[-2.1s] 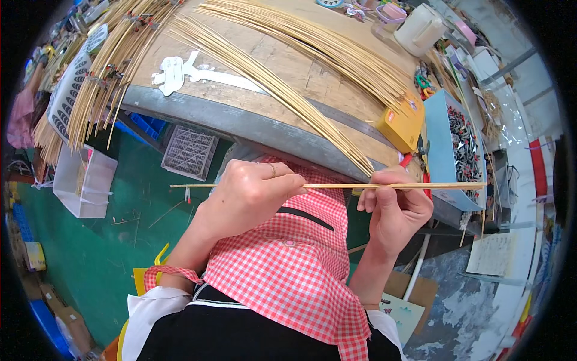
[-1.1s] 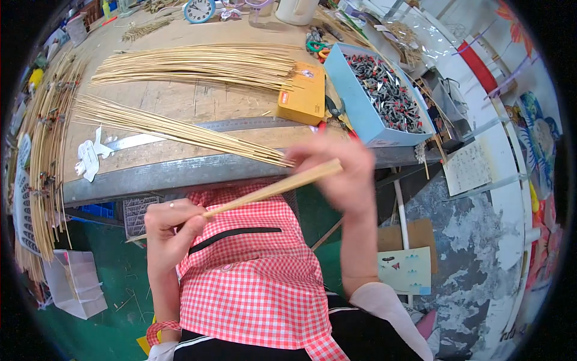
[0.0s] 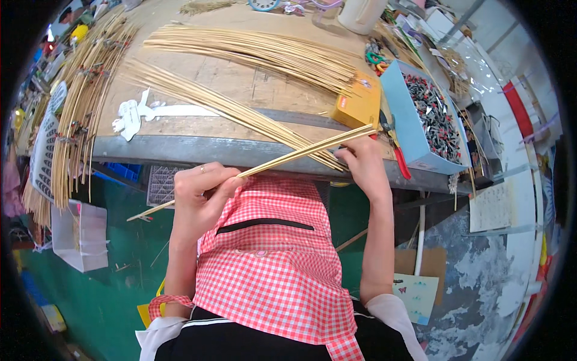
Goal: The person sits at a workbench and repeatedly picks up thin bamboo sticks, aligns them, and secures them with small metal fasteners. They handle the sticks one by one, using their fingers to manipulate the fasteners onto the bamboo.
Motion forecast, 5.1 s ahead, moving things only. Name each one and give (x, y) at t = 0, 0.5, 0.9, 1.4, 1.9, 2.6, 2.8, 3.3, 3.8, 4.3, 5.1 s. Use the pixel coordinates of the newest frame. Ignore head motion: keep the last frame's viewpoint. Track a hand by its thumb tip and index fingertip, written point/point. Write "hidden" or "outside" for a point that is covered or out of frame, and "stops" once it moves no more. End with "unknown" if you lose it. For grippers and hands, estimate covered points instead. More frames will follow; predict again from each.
bunch of thin bamboo sticks: (251, 171) (247, 180) (244, 185) (246, 185) (259, 200) (213, 153) (153, 153) (57, 138) hidden hidden hidden
small metal clip with red tips: hidden (289, 180) (282, 182) (282, 182) (291, 206) (177, 169) (164, 163) hidden hidden hidden hidden
left hand: (239, 179)/(241, 176) (250, 181)/(250, 177) (255, 184)/(256, 178) (257, 185)/(258, 179) (270, 201)/(277, 190) (157, 161)/(154, 149) (144, 161)/(141, 154) (49, 165)/(47, 160) (98, 103)/(95, 94) (155, 120)/(150, 103) (168, 146)/(159, 120)
right hand: (344, 153)/(346, 145) (296, 188)/(288, 176) (285, 189)/(282, 180) (282, 192)/(281, 181) (306, 182)/(301, 178) (445, 173)/(440, 165) (441, 168)/(435, 158) (423, 166)/(417, 158) (332, 109)/(328, 106) (277, 167)/(280, 126) (289, 181)/(299, 158)

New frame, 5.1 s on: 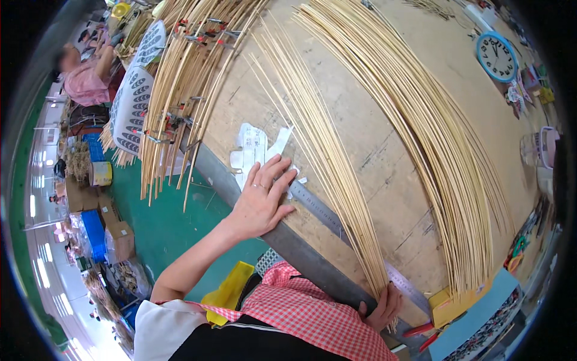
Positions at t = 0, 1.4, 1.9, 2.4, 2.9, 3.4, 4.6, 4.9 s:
bunch of thin bamboo sticks: hidden hidden hidden hidden (369, 182) (319, 173) (231, 234) (239, 231)
left hand: (291, 208)/(293, 171) (281, 192)/(284, 165) (303, 221)/(310, 198) (335, 241)/(348, 221) (370, 245)/(383, 220) (344, 221)/(353, 215) (259, 253)/(266, 243) (267, 254)/(275, 247)
right hand: (362, 302)/(387, 289) (403, 286)/(420, 277) (453, 253)/(461, 251) (462, 258)/(464, 258) (401, 294)/(404, 293) (394, 292)/(397, 290) (372, 274)/(377, 274) (377, 270)/(381, 270)

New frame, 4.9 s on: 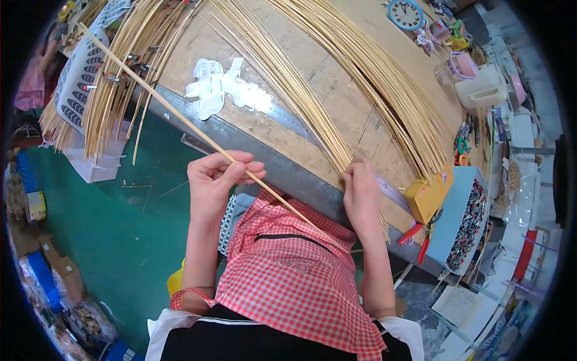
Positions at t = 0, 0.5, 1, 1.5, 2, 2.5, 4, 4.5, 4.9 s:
bunch of thin bamboo sticks: (209, 142) (234, 132) (237, 137) (288, 149) (470, 192) (434, 130) (389, 146) (431, 178) (435, 197)
small metal clip with red tips: hidden hidden hidden hidden hidden hidden hidden (421, 217) (385, 221)
left hand: (243, 161)/(248, 154) (272, 165)/(280, 163) (277, 177)/(286, 170) (296, 185)/(307, 167) (341, 205)/(350, 192) (328, 182)/(331, 176) (308, 203)/(314, 202) (322, 216)/(327, 215) (327, 221)/(330, 219)
right hand: (348, 175)/(351, 174) (343, 213)/(342, 203) (324, 234)/(325, 223) (314, 230)/(314, 227) (375, 213)/(380, 209) (338, 182)/(340, 177) (459, 219)/(460, 220) (418, 221)/(425, 207) (386, 227)/(384, 211)

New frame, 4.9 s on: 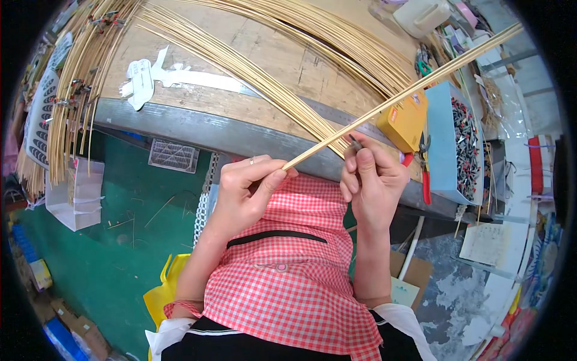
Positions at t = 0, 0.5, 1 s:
bunch of thin bamboo sticks: (404, 94) (410, 111) (420, 149)
small metal clip with red tips: (355, 144) (344, 148) (327, 181)
left hand: (285, 171)/(290, 168) (291, 177)/(295, 173) (272, 181)/(277, 182)
right hand: (360, 151)/(349, 134) (355, 156)/(339, 141) (432, 151)/(420, 131)

